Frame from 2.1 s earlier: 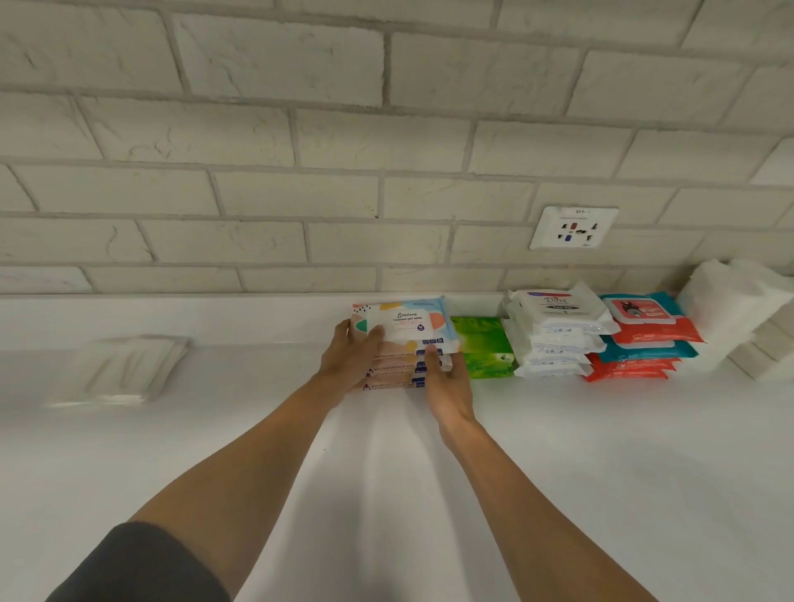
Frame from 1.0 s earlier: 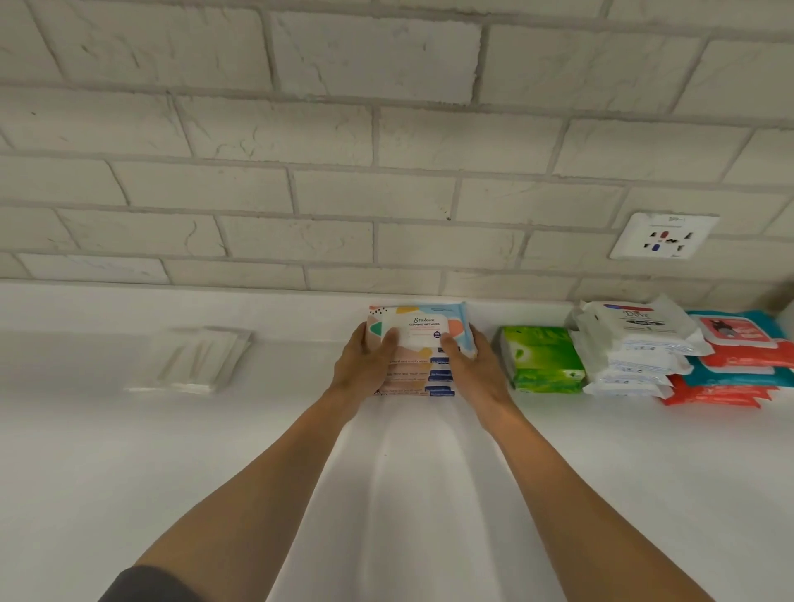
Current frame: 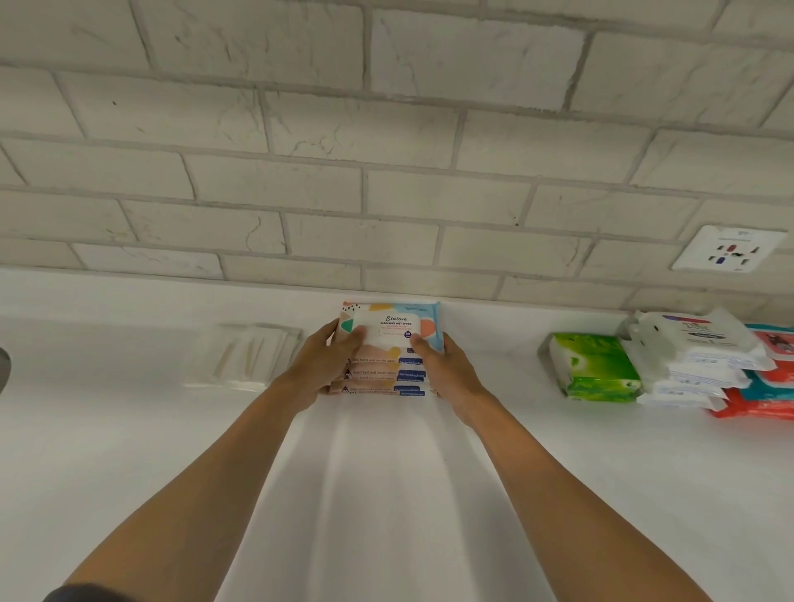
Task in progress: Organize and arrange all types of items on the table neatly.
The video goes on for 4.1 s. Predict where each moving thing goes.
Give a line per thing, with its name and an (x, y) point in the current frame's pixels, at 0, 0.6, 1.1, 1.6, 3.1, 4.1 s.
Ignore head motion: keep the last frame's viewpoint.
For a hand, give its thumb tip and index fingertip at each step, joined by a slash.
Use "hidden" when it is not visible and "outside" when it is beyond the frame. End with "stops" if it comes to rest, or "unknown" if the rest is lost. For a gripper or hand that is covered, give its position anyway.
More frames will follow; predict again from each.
stack of green tissue packs: (594, 366) (594, 366) (594, 366) (594, 366) (571, 362) (524, 358)
left hand: (362, 326)/(355, 320) (348, 326)/(337, 320) (340, 310)/(327, 302) (486, 364)/(479, 355) (570, 359)/(544, 336) (517, 353)/(499, 340)
right hand: (414, 332)/(413, 333) (405, 331)/(411, 333) (457, 353)/(460, 352) (575, 413)/(573, 408) (608, 384)/(604, 375) (563, 369)/(571, 345)

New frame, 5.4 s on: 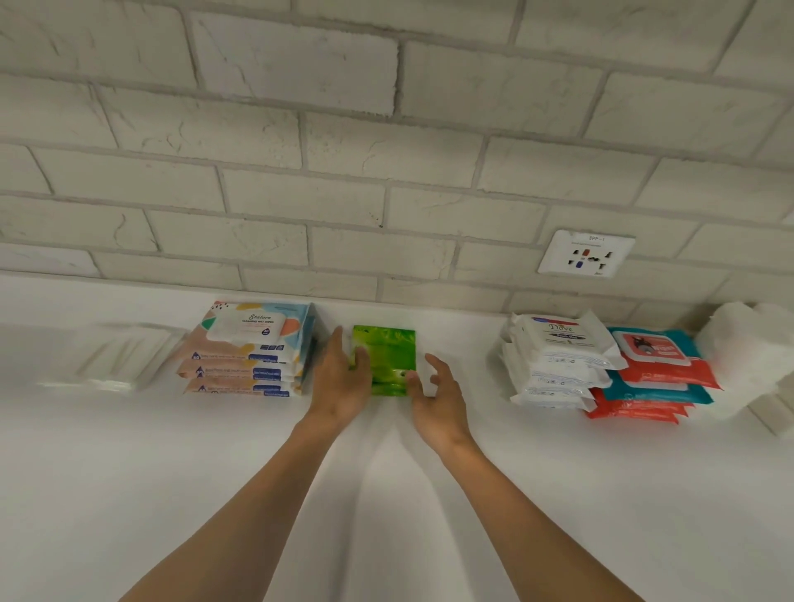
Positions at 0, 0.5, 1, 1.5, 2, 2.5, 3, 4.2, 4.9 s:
stack of white wipe packs: (558, 359) (558, 359) (558, 359) (557, 360) (552, 355) (535, 354) (505, 353) (497, 356) (497, 356)
left hand: (360, 345)/(339, 323) (449, 352)/(434, 340) (559, 330)/(508, 326) (568, 326)/(516, 329) (557, 332)/(524, 333) (535, 329)/(506, 330) (505, 324)/(475, 328) (473, 311)/(446, 301) (626, 399)/(603, 391)
right hand: (411, 368)/(427, 349) (537, 406)/(532, 404) (625, 393)/(598, 401) (599, 376)/(580, 380) (575, 370)/(567, 375) (557, 373)/(554, 376) (529, 369)/(523, 379) (572, 405)/(561, 413) (698, 458)/(668, 461)

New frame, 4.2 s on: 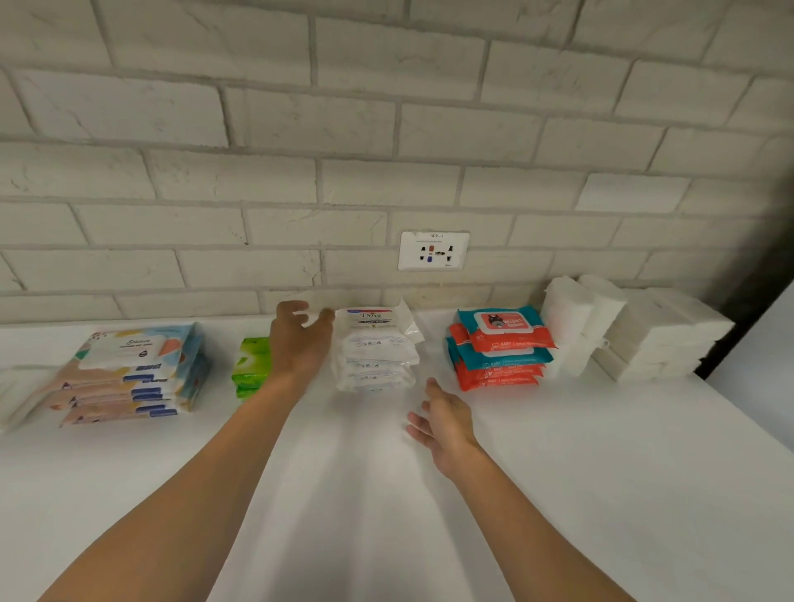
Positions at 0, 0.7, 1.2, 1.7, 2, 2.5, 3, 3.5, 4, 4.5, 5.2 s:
stack of red and teal wipe packs: (501, 346) (501, 346) (508, 348) (503, 344) (500, 344) (498, 345) (492, 344) (481, 345) stops
left hand: (328, 307)/(308, 303) (448, 362)/(438, 359) (508, 337)/(479, 336) (495, 326)/(469, 324) (491, 327)/(477, 326) (484, 329)/(477, 328) (475, 328)/(473, 329) (460, 329)/(458, 330) (462, 329)/(451, 328) (456, 344)/(428, 341) (592, 340)/(569, 330)
right hand: (427, 378)/(427, 388) (518, 403)/(507, 412) (569, 369)/(558, 372) (557, 348)/(539, 340) (553, 342)/(534, 335) (546, 341)/(528, 337) (536, 341)/(519, 338) (520, 343)/(503, 341) (520, 347)/(508, 344) (556, 369)/(544, 366) (625, 342)/(617, 334)

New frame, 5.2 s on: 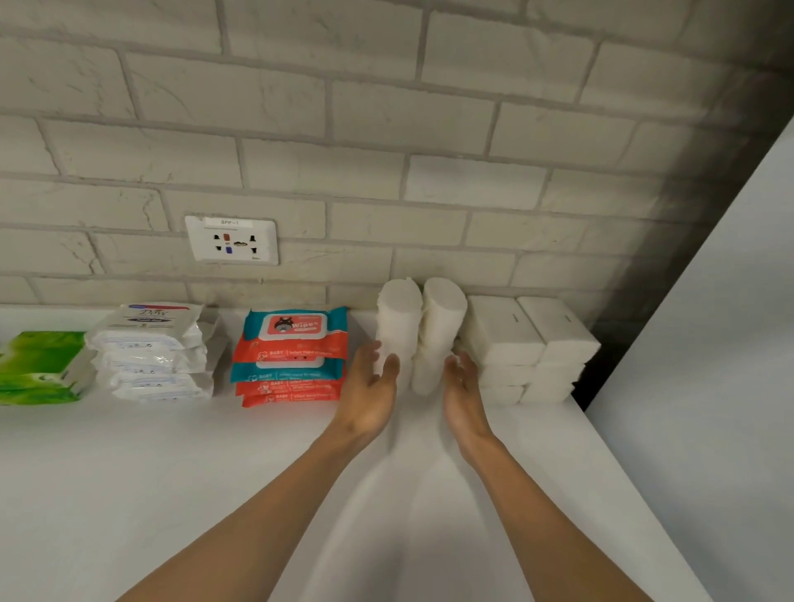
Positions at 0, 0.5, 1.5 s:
left hand: (393, 353)/(384, 339) (392, 319)/(371, 319) (375, 329)/(359, 328)
right hand: (452, 356)/(460, 347) (465, 319)/(445, 326) (455, 328)/(449, 328)

